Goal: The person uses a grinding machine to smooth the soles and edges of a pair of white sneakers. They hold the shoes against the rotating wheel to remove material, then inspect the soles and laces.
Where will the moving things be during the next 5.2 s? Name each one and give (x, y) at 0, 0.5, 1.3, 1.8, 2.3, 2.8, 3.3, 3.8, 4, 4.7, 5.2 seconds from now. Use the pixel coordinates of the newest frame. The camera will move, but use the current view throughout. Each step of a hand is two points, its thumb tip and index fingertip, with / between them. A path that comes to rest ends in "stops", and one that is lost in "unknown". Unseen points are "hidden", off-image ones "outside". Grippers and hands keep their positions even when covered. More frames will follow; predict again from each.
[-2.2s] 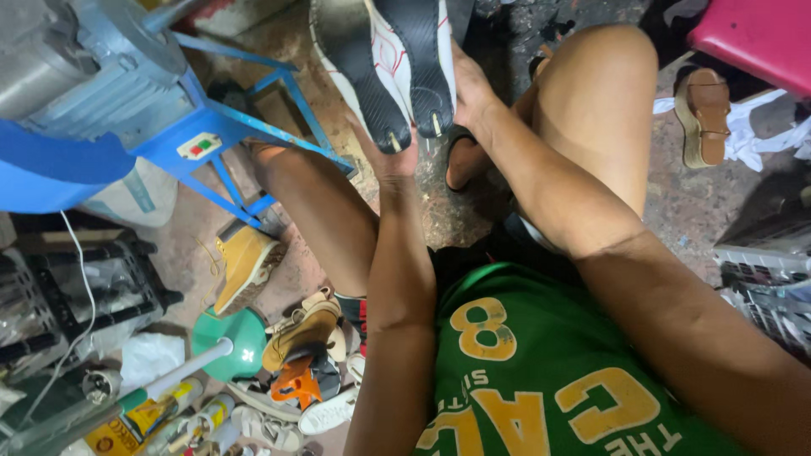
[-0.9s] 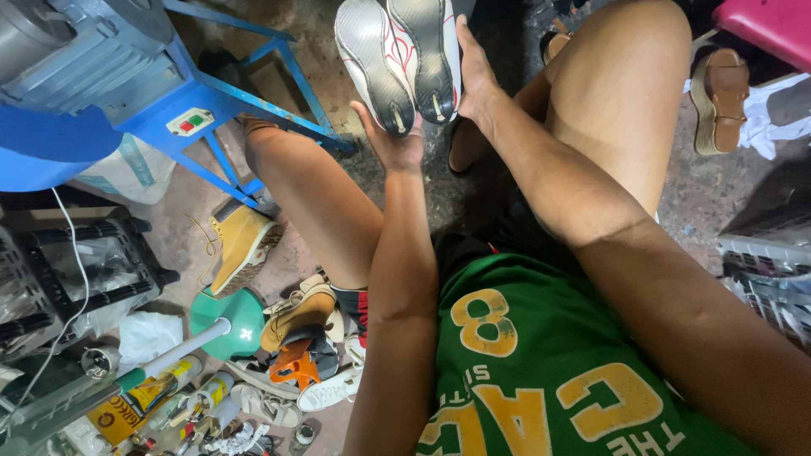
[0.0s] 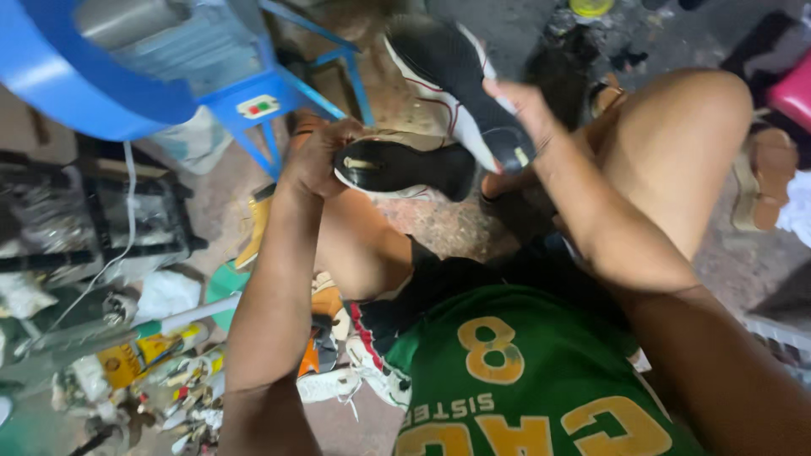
white sneaker with red trim and black sole: (405, 168) (295, 132) (419, 247) (438, 263) (475, 183) (478, 106) (465, 125) (482, 112) (489, 113) (482, 108) (476, 106)
white sneaker with red trim and black sole: (459, 91) (457, 68) (479, 290) (485, 307) (479, 255) (416, 167) (412, 152) (429, 135) (434, 133) (425, 131) (423, 131)
left hand: (358, 127)/(367, 131) (266, 165)/(280, 137) (371, 282)/(386, 275) (368, 247)/(412, 237) (396, 263)/(389, 230) (404, 143)/(388, 99) (369, 119)/(383, 98) (379, 102)/(405, 81) (385, 99)/(413, 80) (376, 101)/(404, 79) (375, 102)/(401, 82)
right hand: (497, 79)/(478, 93) (480, 79)/(452, 73) (557, 296)/(539, 271) (490, 275)/(451, 234) (506, 217)/(493, 194) (490, 137)/(487, 103) (476, 142)/(472, 120) (481, 153)/(486, 106) (487, 153)/(495, 105) (480, 155)/(488, 104) (475, 151)/(485, 109)

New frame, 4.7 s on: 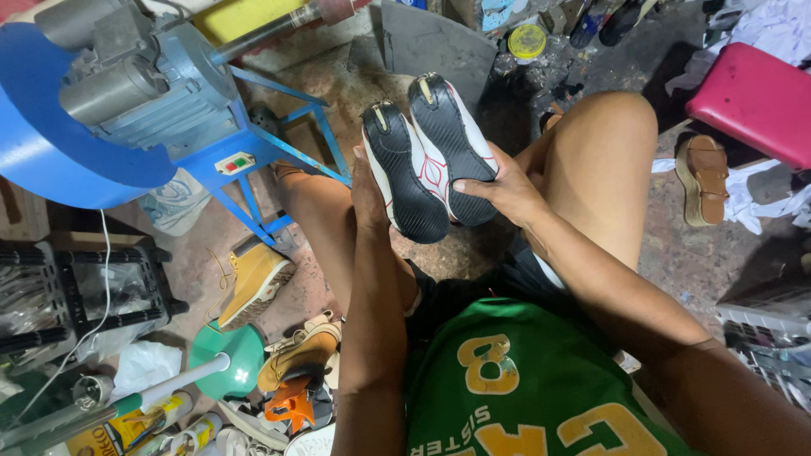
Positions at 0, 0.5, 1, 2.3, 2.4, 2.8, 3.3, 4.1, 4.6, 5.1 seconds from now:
white sneaker with red trim and black sole: (452, 147) (446, 146) (442, 144) (451, 152) (452, 152) (457, 154) (451, 151) (388, 200) (421, 135) (423, 134)
white sneaker with red trim and black sole: (403, 172) (398, 175) (396, 175) (404, 179) (406, 180) (411, 181) (405, 180) (420, 201) (429, 213) (429, 213)
left hand: (355, 150)/(379, 129) (355, 151)/(376, 132) (353, 150)/(376, 132) (345, 161)/(373, 137) (345, 162)/(373, 138) (354, 159)/(383, 139) (347, 155)/(381, 136) (385, 180)/(390, 163) (390, 175)/(360, 137) (400, 144)/(381, 117)
right hand: (456, 188)/(457, 143) (451, 185)/(455, 148) (449, 181)/(454, 144) (459, 195)/(456, 143) (462, 195)/(457, 143) (466, 194)/(460, 144) (459, 194)/(456, 142) (405, 240)/(395, 160) (426, 171)/(446, 111) (424, 171)/(427, 71)

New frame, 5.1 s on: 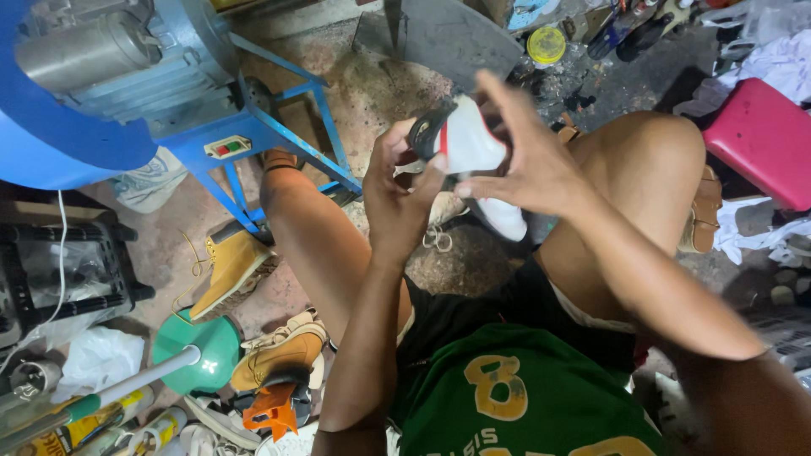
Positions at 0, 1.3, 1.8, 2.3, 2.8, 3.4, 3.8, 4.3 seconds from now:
white sneaker with red trim and black sole: (466, 149) (436, 135) (473, 92) (475, 57) (471, 66) (481, 56) stops
left hand: (440, 159)/(418, 124) (227, 157)/(237, 150) (380, 64)/(382, 49) (388, 36)/(393, 22) (388, 39)/(393, 24) (385, 29)/(391, 27) (384, 21)/(387, 17) (387, 18)/(387, 9)
right hand: (459, 189)/(483, 80) (392, 123)/(402, 89) (414, 65)/(439, 54) (424, 35)/(432, 29) (427, 0)/(427, 18) outside/(431, 10) outside/(434, 18) outside/(435, 16)

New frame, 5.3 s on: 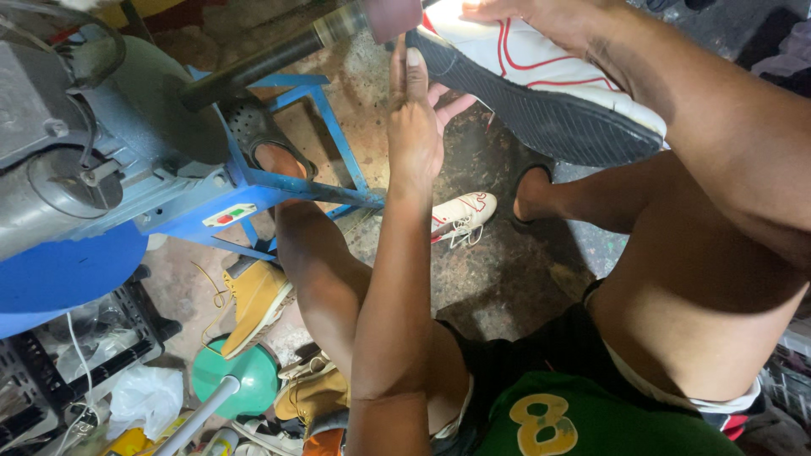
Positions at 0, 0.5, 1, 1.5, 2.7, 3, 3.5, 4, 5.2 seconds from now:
white sneaker with red trim and black sole: (539, 82) (537, 84) (517, 73) (530, 74) (538, 61) (532, 52) (544, 62) (542, 55) (486, 40)
left hand: (409, 58)/(404, 32) (415, 62)/(405, 30) (422, 71)/(416, 39) (406, 62)/(434, 37) (408, 52)/(417, 17) (409, 59)/(414, 21) (411, 45)/(432, 23) (413, 50)/(416, 13) (442, 60)/(448, 27)
right hand: (473, 17)/(470, 36) (481, 23)/(477, 40) (485, 92)/(477, 27) (480, 82)/(482, 26) (478, 72)/(489, 39) (495, 72)/(507, 36) (483, 66)/(496, 44) (492, 69)/(502, 45) (478, 73)/(492, 32)

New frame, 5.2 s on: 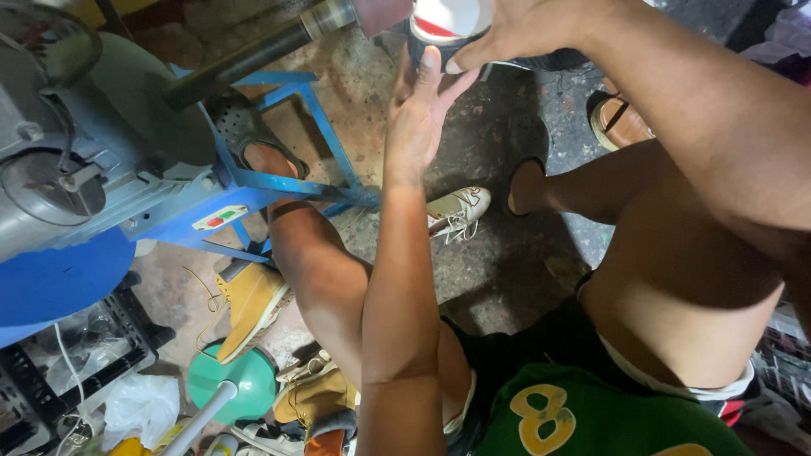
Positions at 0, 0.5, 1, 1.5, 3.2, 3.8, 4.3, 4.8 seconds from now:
white sneaker with red trim and black sole: (471, 32) (448, 50) (444, 56) (447, 82) (477, 31) (446, 49) (429, 29) (440, 5)
left hand: (427, 53)/(432, 20) (471, 71)/(416, 26) (471, 85)/(405, 42) (470, 114)/(419, 59) (418, 70)/(425, 31) (442, 88)/(416, 49) (421, 56)/(405, 32) (406, 48)/(401, 20)
right hand: (465, 66)/(477, 23) (462, 87)/(432, 24) (470, 90)/(426, 30) (471, 67)/(466, 58) (477, 74)/outside (471, 84)/(464, 2) (442, 56)/outside (435, 63)/outside

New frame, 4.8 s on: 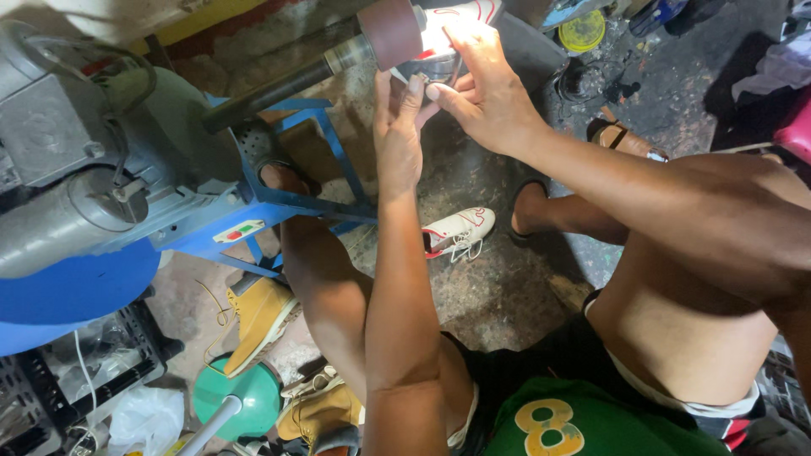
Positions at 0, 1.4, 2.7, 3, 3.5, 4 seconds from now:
white sneaker with red trim and black sole: (444, 44) (442, 60) (469, 63) (473, 67) (476, 82) (496, 126)
left hand: (413, 81)/(408, 56) (411, 77)/(415, 52) (461, 110)/(432, 53) (465, 116)/(436, 61) (459, 136)/(443, 72) (466, 159)/(462, 99)
right hand: (438, 94)/(447, 27) (439, 84)/(446, 31) (484, 82)/(480, 67) (478, 87)/(490, 71) (492, 101)/(495, 50) (501, 152)/(505, 114)

